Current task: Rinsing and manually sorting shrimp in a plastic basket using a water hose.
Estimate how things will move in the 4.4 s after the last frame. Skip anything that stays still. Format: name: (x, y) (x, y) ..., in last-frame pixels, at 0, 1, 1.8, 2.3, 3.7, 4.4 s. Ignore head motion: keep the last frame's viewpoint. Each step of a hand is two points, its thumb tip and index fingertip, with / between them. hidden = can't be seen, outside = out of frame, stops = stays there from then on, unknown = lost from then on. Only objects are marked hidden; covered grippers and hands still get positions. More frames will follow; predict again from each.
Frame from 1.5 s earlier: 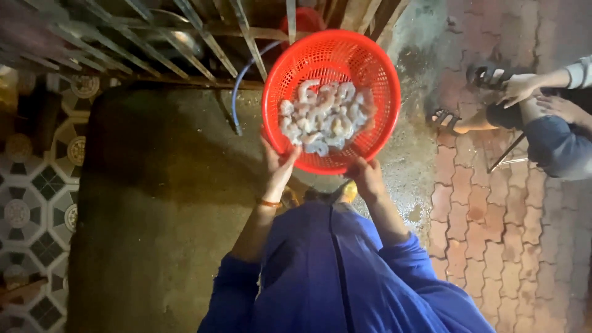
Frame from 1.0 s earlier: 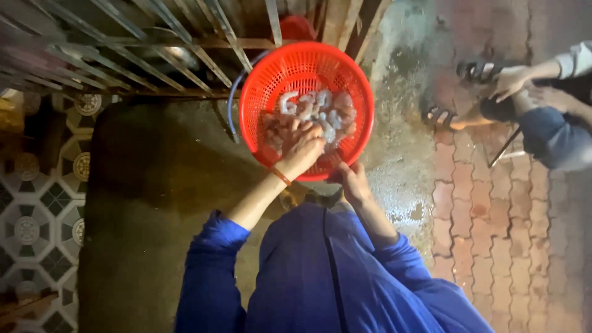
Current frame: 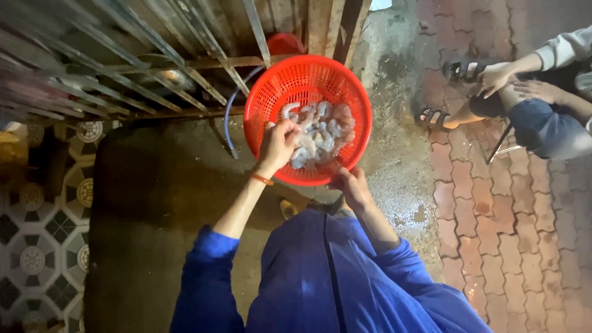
left hand: (306, 136)/(306, 135) (303, 146)/(300, 146) (296, 123)/(299, 121) (292, 119)/(293, 119) stops

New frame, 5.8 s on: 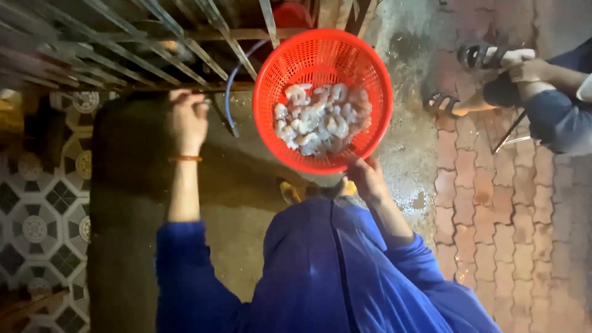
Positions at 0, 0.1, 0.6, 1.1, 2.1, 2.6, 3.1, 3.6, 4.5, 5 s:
red plastic basket of peeled shrimp: (322, 102) (320, 102) (314, 103) (314, 100) (296, 112) (293, 105) (277, 116) (250, 107) (233, 105) (257, 113)
left hand: (208, 104)/(204, 100) (235, 105)/(231, 90) (283, 133)/(280, 136) (256, 106)/(258, 102) (284, 157)/(280, 149) (284, 160)/(279, 149) (275, 171)/(270, 165) (253, 162)/(253, 156) (229, 150)/(234, 147) (255, 165)/(254, 165)
right hand: (349, 155)/(346, 151) (347, 157)/(344, 151) (343, 156)/(341, 151) (340, 152)/(337, 149) (342, 139)/(339, 148) (389, 100)/(393, 91) (329, 73)/(339, 57) (307, 101)/(303, 66) (342, 68)/(345, 42) (299, 91)/(309, 71)

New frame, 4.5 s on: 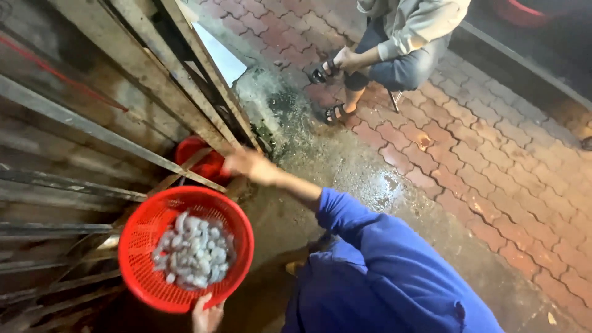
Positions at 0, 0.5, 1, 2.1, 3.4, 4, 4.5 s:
red plastic basket of peeled shrimp: (186, 250) (205, 241) (218, 248) (185, 244) (194, 232) (220, 214) (245, 207)
left hand: (210, 288)/(212, 282) (239, 280)/(239, 281) (223, 291)/(217, 281) (205, 292)/(200, 284) (217, 274)/(213, 266) (236, 271)/(229, 260) (248, 254)/(239, 248)
right hand: (226, 166)/(219, 148) (218, 199)/(217, 181) (251, 210)/(244, 194) (235, 217)/(228, 194) (248, 147)/(244, 141) (261, 189)/(256, 179) (277, 181)/(269, 174)

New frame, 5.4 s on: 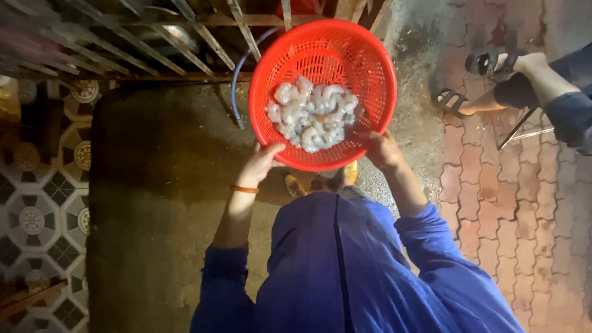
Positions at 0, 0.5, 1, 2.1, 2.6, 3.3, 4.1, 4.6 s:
red plastic basket of peeled shrimp: (322, 95) (311, 102) (308, 104) (299, 100) (296, 99) (306, 100) (328, 108) (329, 106)
left hand: (284, 144)/(270, 129) (320, 127)/(318, 122) (307, 112)/(309, 99) (285, 103)/(290, 105) (287, 103)/(290, 93) (301, 90)/(304, 86) (329, 90)/(328, 86) (193, 95)/(179, 69)
right hand: (358, 135)/(358, 120) (344, 144)/(345, 129) (346, 146)/(348, 134) (337, 141)/(342, 125) (335, 139)/(343, 110) (340, 142)/(352, 114) (356, 155)/(359, 144) (363, 154)/(364, 145)

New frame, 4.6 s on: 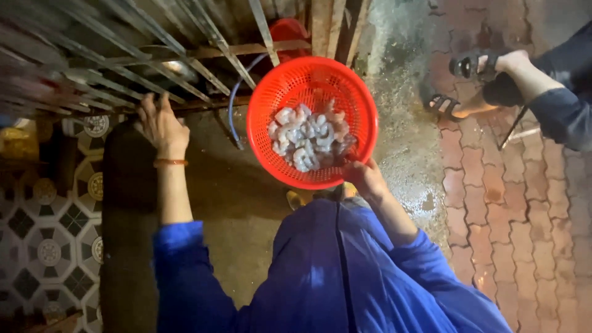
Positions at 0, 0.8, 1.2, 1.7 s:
left hand: (185, 126)/(170, 104) (287, 137)/(284, 137) (282, 128)/(282, 125) (290, 122)/(289, 122)

